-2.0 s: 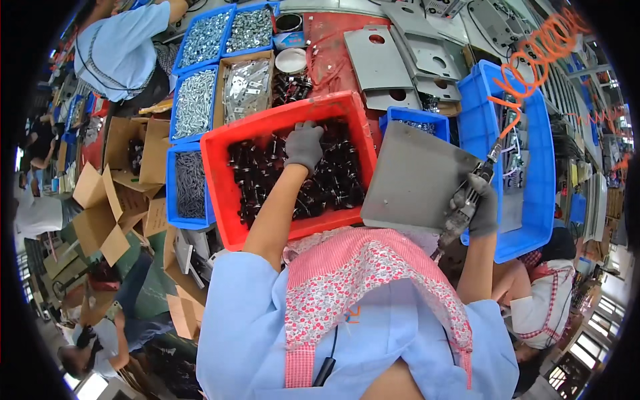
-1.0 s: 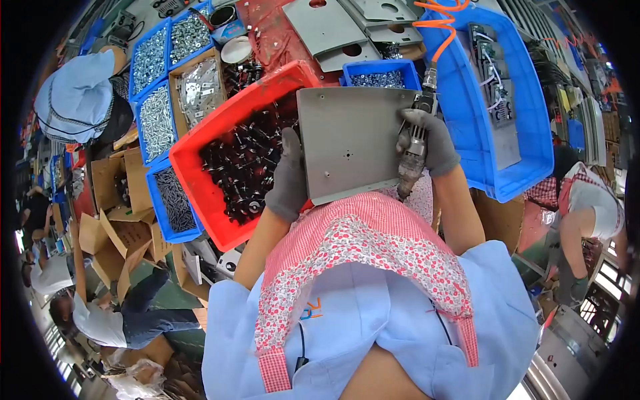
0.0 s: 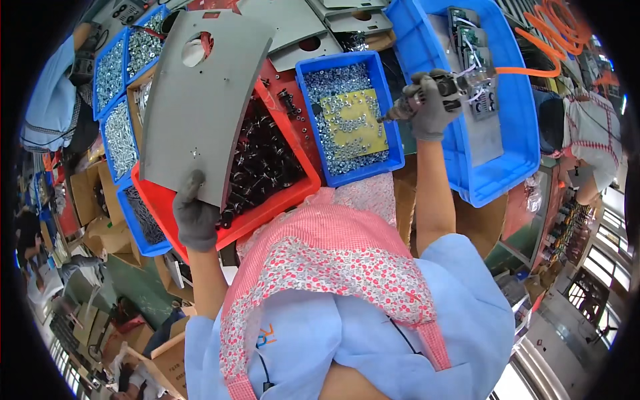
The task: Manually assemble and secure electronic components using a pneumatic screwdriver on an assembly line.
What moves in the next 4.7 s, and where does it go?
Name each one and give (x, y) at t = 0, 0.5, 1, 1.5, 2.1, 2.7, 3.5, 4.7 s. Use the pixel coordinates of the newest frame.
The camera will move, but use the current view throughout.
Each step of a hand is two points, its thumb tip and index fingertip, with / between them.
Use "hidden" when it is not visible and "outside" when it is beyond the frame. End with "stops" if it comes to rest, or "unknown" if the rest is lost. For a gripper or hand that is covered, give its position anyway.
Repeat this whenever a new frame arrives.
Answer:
pneumatic screwdriver: (436, 96) (396, 70) (399, 80) (338, 155) (290, 192) (348, 111) (443, 154) (406, 145)
gray metal panel with round hole: (203, 105) (212, 112) (230, 124) (266, 142) (260, 155) (183, 298) hidden hidden
gray metal panel with round hole: (287, 18) (287, 18) (287, 18) (287, 18) (287, 18) (287, 18) (275, 13) (339, 95)
left hand: (195, 183)/(200, 166) (207, 181)/(209, 165) (222, 181)/(222, 164) (270, 182)/(267, 165) (261, 193)/(256, 174) (192, 307)/(188, 313) (286, 41)/(285, 37) (254, 97)/(271, 103)
right hand: (425, 77)/(429, 73) (391, 61)/(386, 57) (385, 71)/(392, 63) (347, 145)/(318, 107) (325, 190)/(287, 149) (380, 83)/(363, 62) (437, 141)/(444, 130) (403, 129)/(394, 112)

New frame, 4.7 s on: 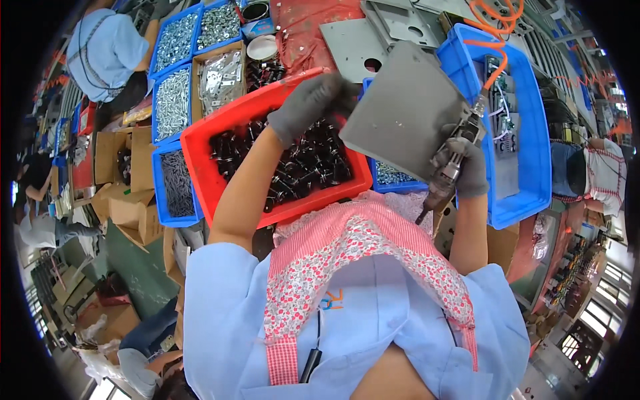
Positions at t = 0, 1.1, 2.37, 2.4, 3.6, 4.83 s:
pneumatic screwdriver: (453, 158) (415, 161) (464, 125) (463, 124) (446, 117) (412, 140)
gray metal panel with round hole: (405, 110) (366, 151) (314, 91) (316, 92) (324, 114) (326, 114)
left hand: (346, 90)/(352, 102) (309, 135)/(335, 132) (273, 137)/(280, 128) (276, 137)/(282, 130) (308, 150)/(308, 142) (328, 159)/(316, 142)
right hand: (453, 144)/(446, 131) (406, 152)/(407, 148) (455, 115)/(460, 110) (452, 114)/(457, 109) (437, 110)/(443, 104) (477, 130)/(446, 99)

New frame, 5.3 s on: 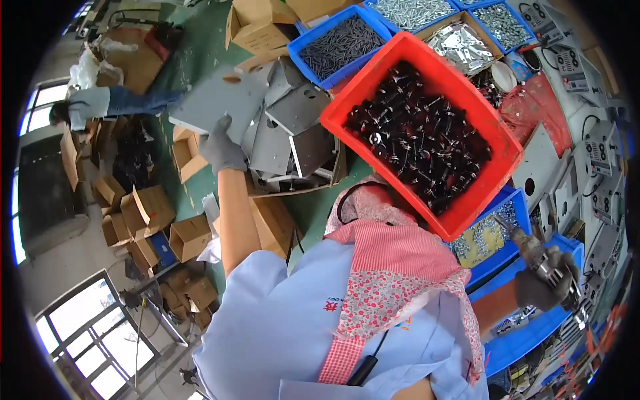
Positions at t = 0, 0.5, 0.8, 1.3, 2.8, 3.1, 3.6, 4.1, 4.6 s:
pneumatic screwdriver: (543, 265) (522, 286) (510, 299) (501, 284) (500, 252) (497, 230) (497, 230) hidden hidden
left hand: (226, 115)/(218, 110) (260, 63)/(256, 60) (496, 72)/(503, 60) (528, 161)/(528, 142) (528, 229)/(531, 225) (472, 229)/(477, 229) (375, 313)/(377, 314) (290, 345)/(291, 344) (344, 359)/(346, 354)
right hand: (567, 280)/(573, 266) (536, 290)/(542, 281) (523, 295)/(528, 292) (515, 279)/(517, 282) (514, 254)/(515, 256) (476, 279)/(478, 270) (293, 287)/(296, 286) (257, 292)/(258, 291) (257, 327)/(257, 323)

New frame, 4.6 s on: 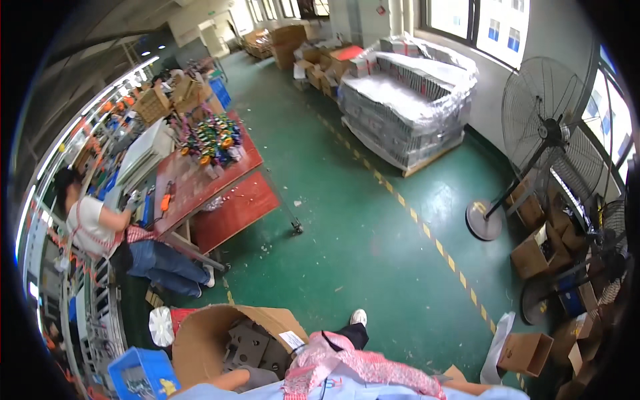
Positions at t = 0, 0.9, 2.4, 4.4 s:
left hand: (274, 384)/(276, 383) (315, 216)/(315, 220) (249, 102)/(250, 107) (158, 121)/(156, 123)
right hand: (421, 381)/(422, 379) (364, 184)/(365, 188) (295, 88)/(297, 92) (169, 132)/(170, 133)

